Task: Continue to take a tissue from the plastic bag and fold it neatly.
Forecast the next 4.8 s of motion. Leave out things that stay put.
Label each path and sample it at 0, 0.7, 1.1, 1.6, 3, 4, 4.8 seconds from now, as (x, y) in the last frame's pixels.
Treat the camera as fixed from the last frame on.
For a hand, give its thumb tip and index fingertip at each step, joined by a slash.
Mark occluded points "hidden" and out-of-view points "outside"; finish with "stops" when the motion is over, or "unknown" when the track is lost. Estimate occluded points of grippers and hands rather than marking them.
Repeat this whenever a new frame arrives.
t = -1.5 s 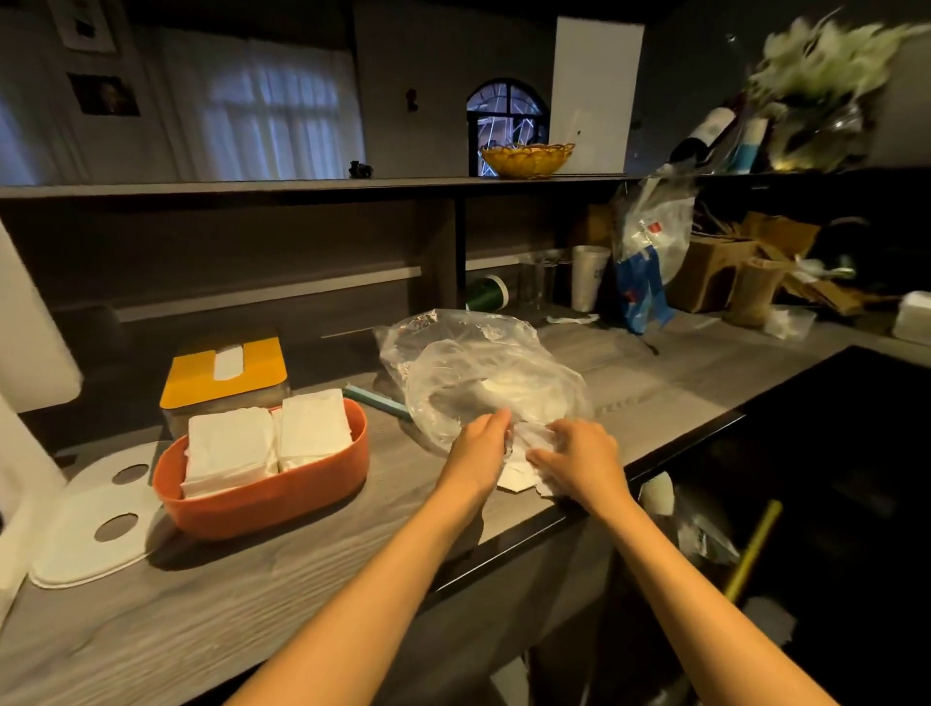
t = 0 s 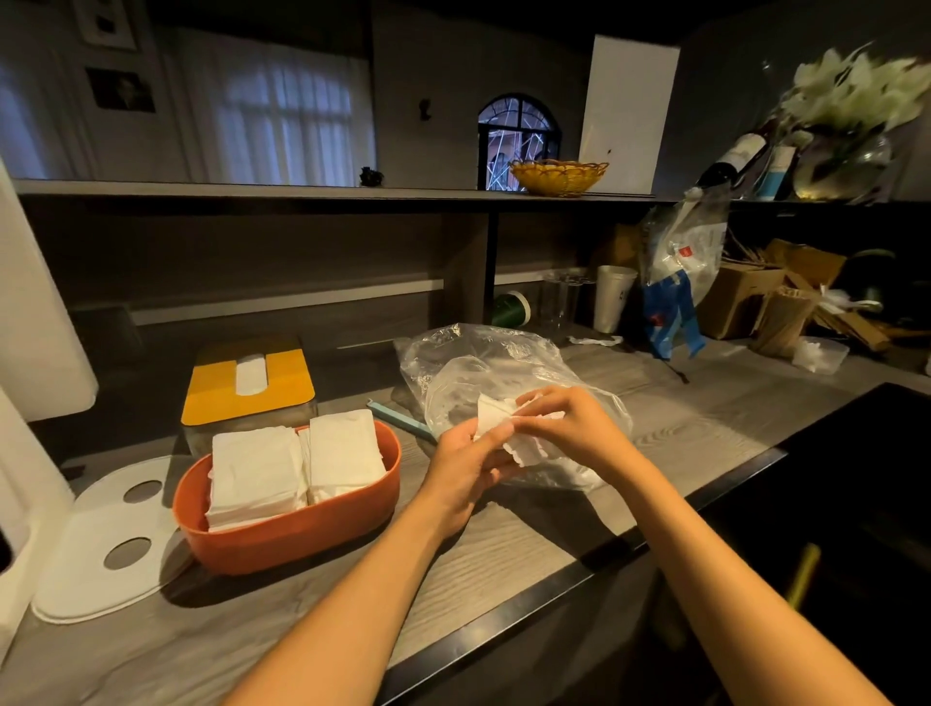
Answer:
white tissue: (512, 429) (512, 432) (521, 429) (518, 424) (476, 440) (478, 442) (478, 429)
white tissue: hidden hidden hidden hidden (532, 417) (538, 394) (535, 358)
left hand: (507, 427)/(516, 418) (499, 430)/(509, 414) (507, 422)/(508, 407) (496, 437)/(504, 425) (458, 418)/(481, 410) (462, 419)/(487, 413) (449, 405)/(469, 394)
right hand: (509, 421)/(507, 417) (502, 383)/(502, 371) (513, 393)/(512, 394) (526, 389)/(527, 402) (552, 405)/(545, 402) (530, 402)/(533, 416) (535, 347)/(534, 359)

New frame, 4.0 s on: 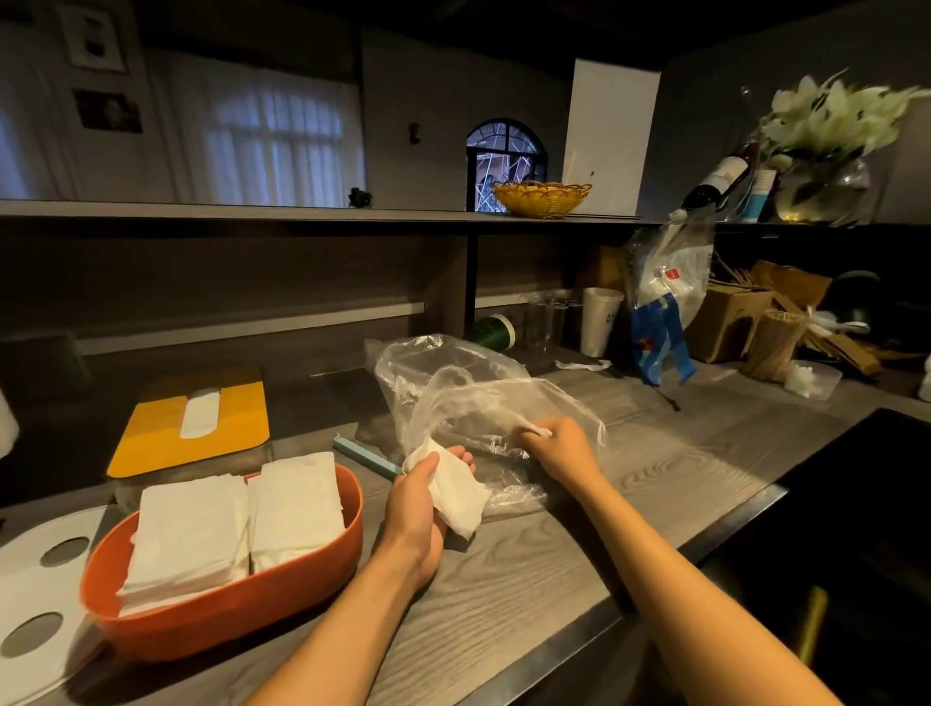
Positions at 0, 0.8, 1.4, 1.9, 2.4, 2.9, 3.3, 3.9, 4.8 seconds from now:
white tissue: (452, 488) (447, 475) (439, 482) (444, 478) (460, 459) (442, 482) (454, 493) (486, 546) (280, 701)
white tissue: (521, 426) (512, 391) (494, 436) (488, 440) (472, 453) (478, 489) (531, 448) (488, 526) (280, 701)
left hand: (436, 460)/(464, 452) (421, 445)/(443, 432) (429, 445)/(435, 443) (421, 439)/(452, 414) (435, 433)/(460, 437) (425, 450)/(431, 452) (437, 443)/(464, 446) (500, 500)/(516, 479) (313, 633)/(323, 600)
right hand: (512, 437)/(516, 452) (515, 379)/(514, 392) (497, 422)/(495, 412) (486, 438)/(471, 429) (469, 456)/(459, 438) (499, 488)/(489, 468) (542, 401)/(521, 401) (482, 459)/(475, 432) (364, 623)/(348, 583)

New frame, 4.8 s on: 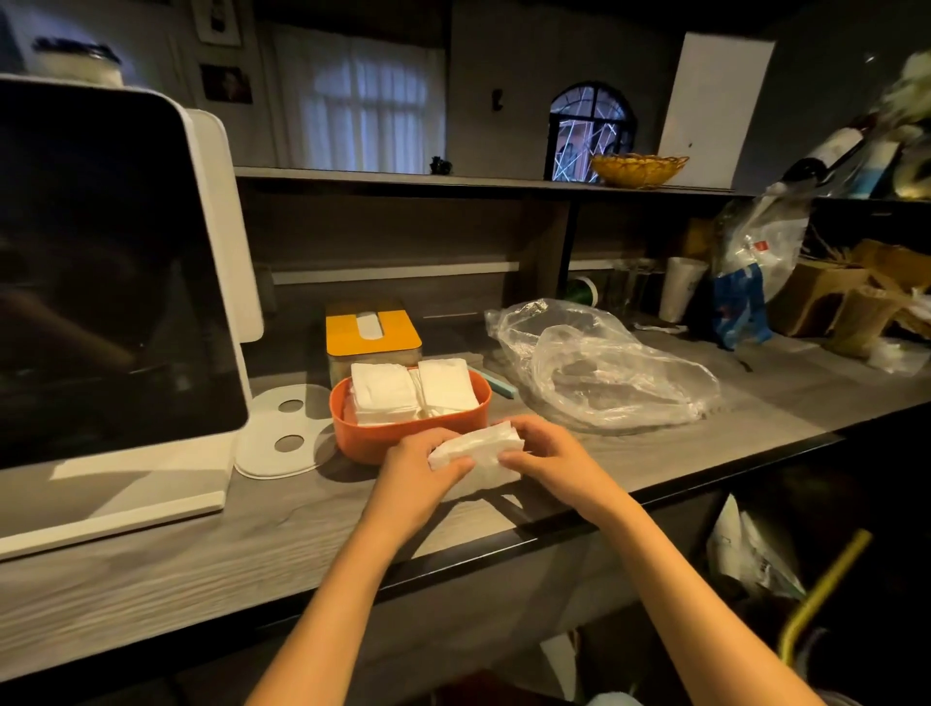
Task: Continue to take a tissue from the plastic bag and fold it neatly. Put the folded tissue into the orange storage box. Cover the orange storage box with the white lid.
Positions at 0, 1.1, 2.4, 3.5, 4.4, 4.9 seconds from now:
white lid with two holes: (288, 429) (288, 429) (288, 429) (297, 457) (404, 401) (449, 342)
white tissue: (477, 454) (382, 376) (380, 401) (380, 401) hidden hidden
white tissue: (477, 454) (382, 376) (380, 401) (380, 401) hidden hidden
left hand: (469, 453)/(474, 438) (380, 377)/(384, 345) (276, 401)/(305, 409) (207, 451)/(229, 436) (324, 358)/(315, 337) (368, 310)/(370, 299)
right hand: (500, 454)/(489, 431) (401, 339)/(398, 334) (314, 393)/(299, 405) (314, 466)/(311, 493) (449, 342)/(453, 338) (505, 319)/(513, 293)

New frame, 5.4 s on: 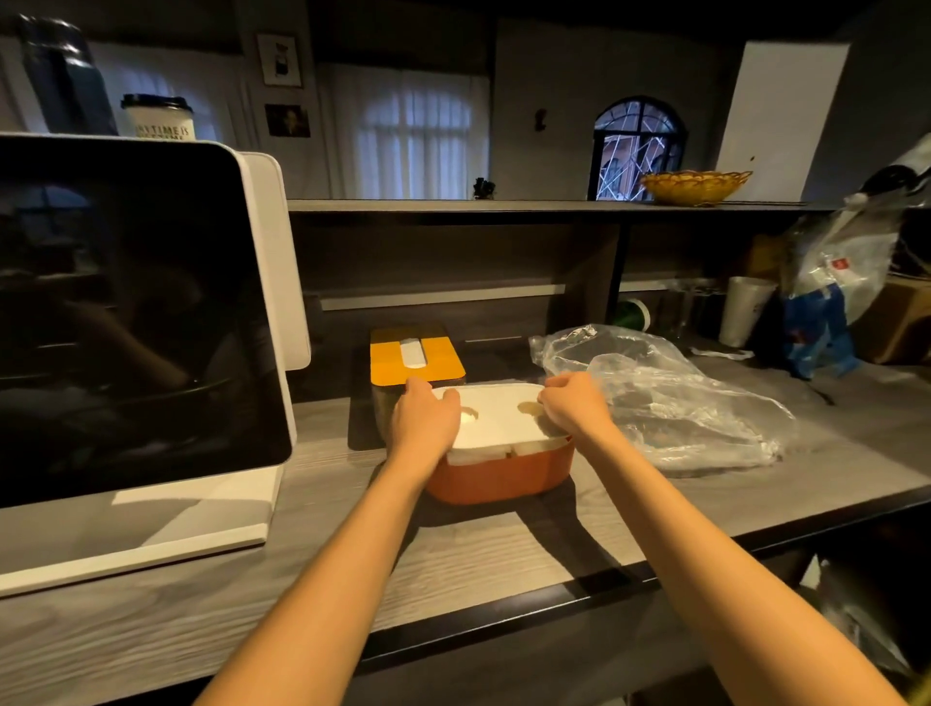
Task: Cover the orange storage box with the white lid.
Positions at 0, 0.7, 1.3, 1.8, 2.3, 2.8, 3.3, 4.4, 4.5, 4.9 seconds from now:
orange storage box: (499, 469) (499, 469) (499, 469) (499, 469) (499, 469) (498, 475) (499, 488) (502, 465) stops
white lid with two holes: (499, 416) (494, 428) (497, 426) (497, 428) (496, 434) (496, 434) (497, 441) (499, 408) stops
left hand: (448, 387)/(432, 390) (447, 398)/(441, 392) (455, 395)/(441, 383) (456, 402)/(445, 381) (447, 408)/(445, 398) (431, 411)/(447, 416) (451, 402)/(458, 414) (456, 415)/(424, 406) (463, 417)/(429, 406) (463, 415)/(430, 392)
right hand: (546, 398)/(539, 390) (533, 391)/(533, 393) (518, 392)/(523, 383) (524, 384)/(522, 390) (527, 392)/(520, 396) (512, 396)/(526, 425) (525, 388)/(530, 419) (537, 412)/(541, 398) (541, 414)/(545, 397) (549, 389)/(548, 409)

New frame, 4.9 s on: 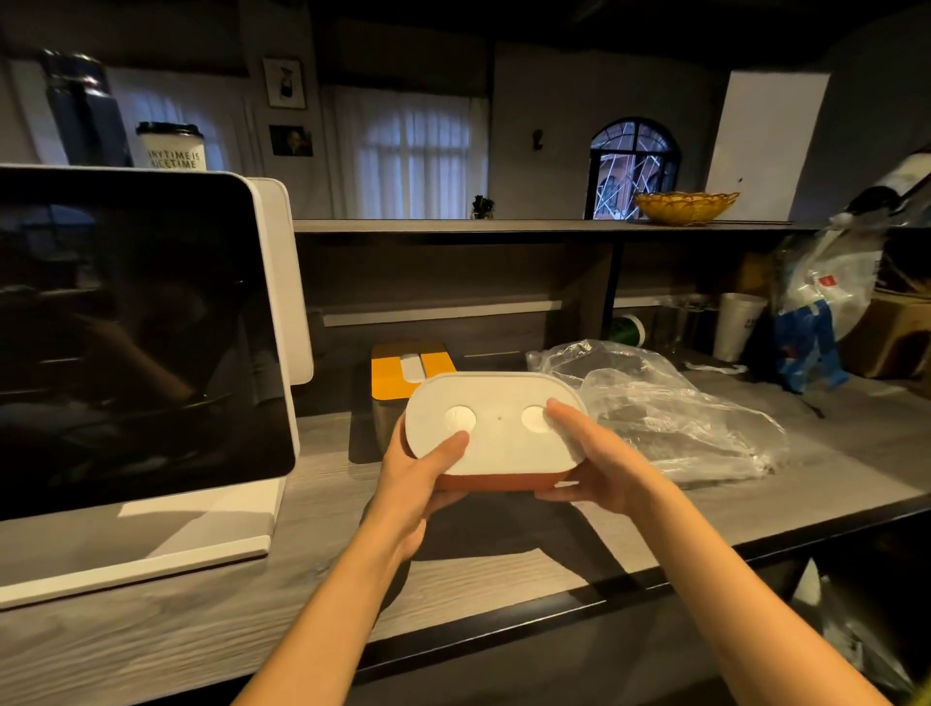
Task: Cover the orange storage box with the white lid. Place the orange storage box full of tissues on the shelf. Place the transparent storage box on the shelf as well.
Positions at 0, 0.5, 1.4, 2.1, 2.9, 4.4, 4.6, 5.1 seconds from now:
orange storage box: (499, 479) (526, 321) (553, 289) (529, 347) (521, 350) (530, 346) stops
white lid with two holes: (498, 422) (529, 364) (560, 315) hidden hidden hidden hidden hidden
transparent box with yellow lid: (404, 378) (404, 378) (404, 378) (404, 378) (404, 378) (404, 378) (413, 390) (412, 410)
left hand: (461, 428)/(429, 405) (460, 320)/(463, 342) (508, 282)/(496, 287) (507, 349)/(488, 334) (519, 340)/(500, 340) (405, 323)/(404, 317) (377, 360)/(362, 359) (365, 386)/(345, 395)
right hand: (544, 403)/(543, 422) (575, 310)/(577, 297) (575, 258)/(593, 267) (557, 337)/(560, 345) (533, 356)/(531, 335) (458, 332)/(446, 335) (431, 366)/(464, 353) (415, 382)/(453, 390)

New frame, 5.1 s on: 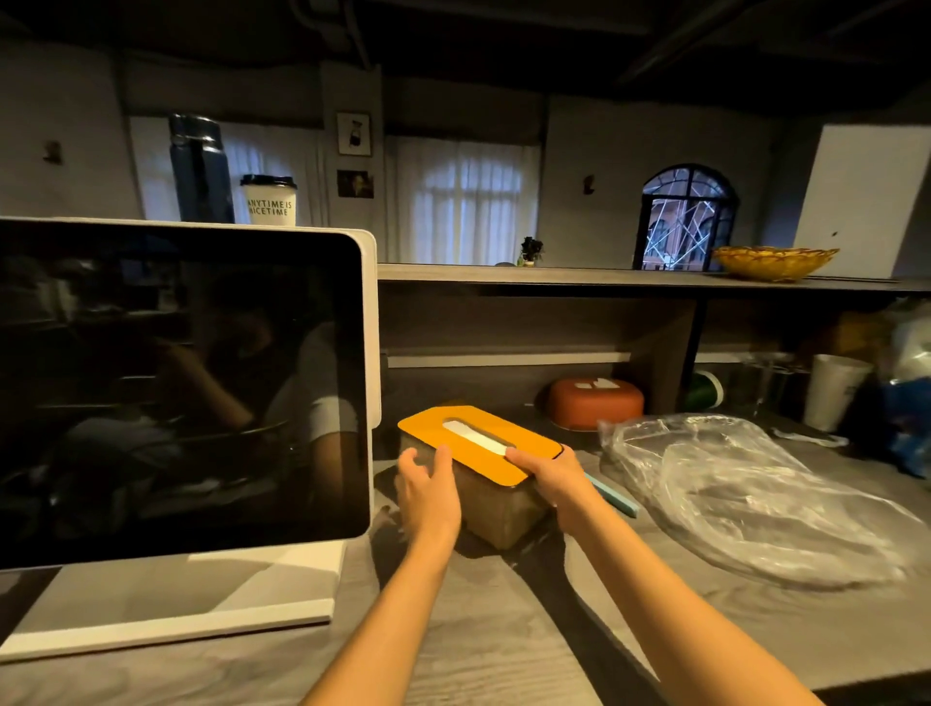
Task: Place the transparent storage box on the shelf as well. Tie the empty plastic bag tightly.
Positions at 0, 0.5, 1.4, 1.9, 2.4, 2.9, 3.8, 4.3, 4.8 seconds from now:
transparent box with yellow lid: (483, 469) (484, 471) (505, 403) stops
clear plastic bag: (742, 495) (742, 495) (742, 495) (742, 495) (742, 495) (742, 495) (742, 495) (724, 501) (667, 505)
light blue sealing clip: (608, 495) (608, 495) (608, 495) (608, 495) (608, 495) (579, 475) (774, 436) (804, 490) (800, 472)
left hand: (439, 442)/(415, 448) (432, 428)/(398, 440) (470, 396)/(445, 401) (469, 399)/(456, 404) (470, 388)/(454, 397) (541, 440)/(534, 450) (724, 441)/(699, 451) (749, 571)/(692, 465) (644, 418)/(622, 445)
right hand: (492, 442)/(525, 449) (524, 452)/(549, 452) (532, 392)/(551, 398) (541, 396)/(547, 415) (551, 388)/(563, 394) (587, 496)/(585, 476) (767, 456)/(761, 470) (802, 491)/(804, 517) (790, 491)/(769, 478)

